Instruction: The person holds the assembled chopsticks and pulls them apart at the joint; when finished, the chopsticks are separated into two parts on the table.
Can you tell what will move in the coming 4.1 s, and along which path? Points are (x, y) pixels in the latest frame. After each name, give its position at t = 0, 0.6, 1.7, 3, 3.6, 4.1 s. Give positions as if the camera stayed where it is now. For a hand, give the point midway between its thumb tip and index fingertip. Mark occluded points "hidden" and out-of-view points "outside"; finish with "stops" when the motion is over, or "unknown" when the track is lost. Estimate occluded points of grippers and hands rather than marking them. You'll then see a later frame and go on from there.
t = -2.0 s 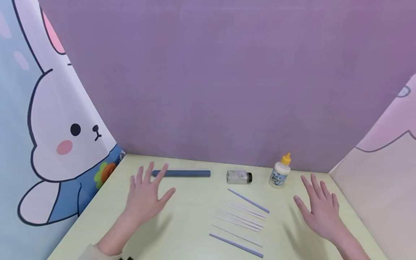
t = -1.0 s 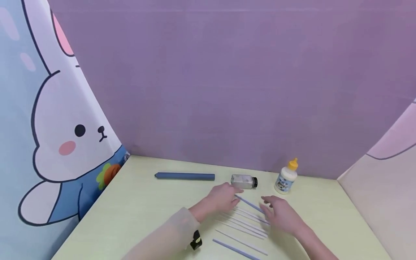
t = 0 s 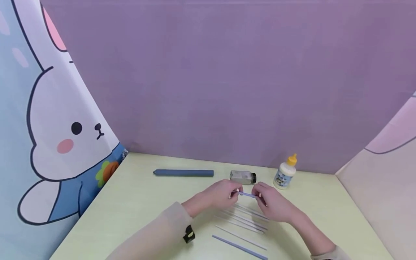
blue chopstick tip half: (239, 194) (231, 201) (197, 196) (185, 200) (186, 200) (174, 205)
blue chopstick handle half: (254, 196) (247, 203) (283, 207) (293, 220) (293, 222) hidden
left hand: (238, 196) (233, 203) (199, 196) (186, 199) (190, 198) (217, 199)
right hand: (254, 199) (240, 205) (277, 207) (288, 220) (288, 223) (273, 211)

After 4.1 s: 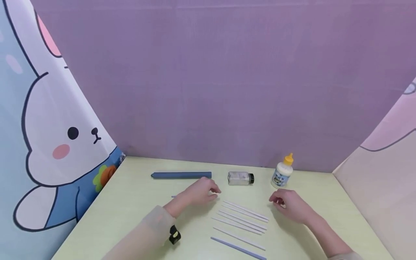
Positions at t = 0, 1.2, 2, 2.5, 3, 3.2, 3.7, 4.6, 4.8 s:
white chopstick handle half: (258, 215) (246, 208) (247, 201) (243, 205) (243, 204) (243, 203) (242, 205) stops
left hand: (217, 195) (234, 208) (234, 205) (229, 206) (228, 206) (228, 206) (227, 207) stops
right hand: (272, 203) (247, 209) (242, 207) (239, 208) (240, 208) (241, 208) stops

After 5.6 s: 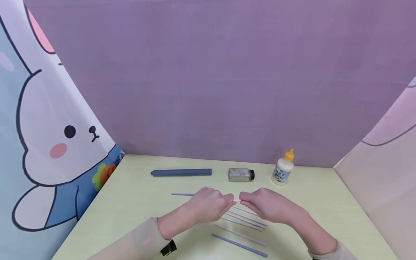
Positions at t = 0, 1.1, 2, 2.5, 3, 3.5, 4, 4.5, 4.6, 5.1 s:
white chopstick tip half: (231, 201) (230, 203) (185, 191) (175, 195) (179, 201) (180, 201) (177, 200) (173, 199) stops
white chopstick handle half: (242, 201) (242, 203) (295, 181) (299, 196) (294, 212) (293, 218) hidden hidden hidden (306, 224)
left hand: (227, 206) (226, 206) (182, 198) (175, 200) (182, 200) (182, 203) (196, 200) (222, 205) (226, 205) (232, 207)
right hand: (244, 207) (244, 208) (293, 185) (297, 200) (291, 212) (290, 220) (280, 214) (262, 209) (259, 210) (251, 213)

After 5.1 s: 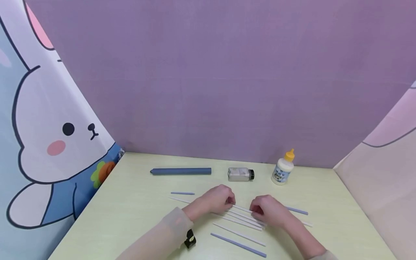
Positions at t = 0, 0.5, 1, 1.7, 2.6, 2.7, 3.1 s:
white chopstick tip half: (235, 207) (230, 197) (229, 186) (225, 196) (226, 196) (226, 197) (224, 200)
white chopstick handle half: (250, 212) (243, 199) (237, 187) (234, 196) (236, 196) (236, 197) (234, 200)
left hand: (232, 206) (228, 200) (225, 192) (220, 199) (221, 201) (220, 201) (218, 204)
right hand: (251, 213) (245, 200) (237, 195) (235, 201) stops

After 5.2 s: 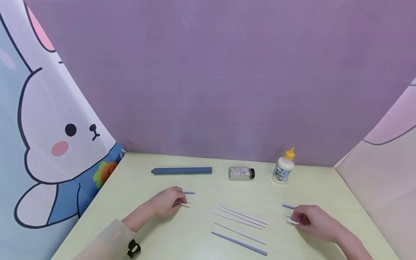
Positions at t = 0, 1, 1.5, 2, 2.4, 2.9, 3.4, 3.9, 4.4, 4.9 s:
white chopstick tip half: (231, 210) (231, 210) (231, 210) (234, 211) (232, 210) (232, 196) (232, 198) (230, 198) (233, 199) (234, 201)
white chopstick handle half: (255, 220) (255, 220) (255, 220) (248, 216) (246, 214) (243, 197) (243, 198) (241, 198) (243, 200) (244, 202)
left hand: (182, 205) (207, 202) (227, 205) (230, 210) (228, 210) (228, 200) (229, 202) (226, 202) (228, 203) (228, 205)
right hand: (293, 225) (282, 216) (260, 215) (250, 218) (248, 215) (241, 202) (240, 204) (239, 203) (242, 204) (243, 206)

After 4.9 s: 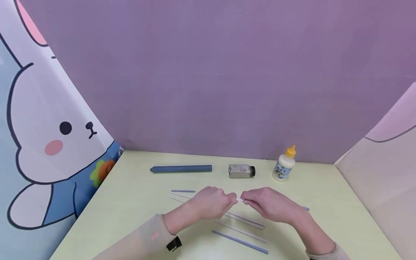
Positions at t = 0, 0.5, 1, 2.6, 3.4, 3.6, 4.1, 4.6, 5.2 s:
white chopstick tip half: (235, 200) (235, 200) (235, 206) (191, 204) (183, 199) (181, 205) (183, 203) (181, 202) (180, 201)
white chopstick handle half: (246, 201) (246, 201) (244, 207) (314, 178) (300, 217) (304, 228) (300, 229) (303, 230) (308, 231)
left hand: (229, 204) (229, 205) (229, 208) (190, 205) (184, 204) (182, 205) (181, 203) (198, 202) (223, 212)
right hand: (244, 206) (245, 207) (245, 212) (310, 182) (303, 220) (301, 229) (298, 231) (277, 218) (244, 220)

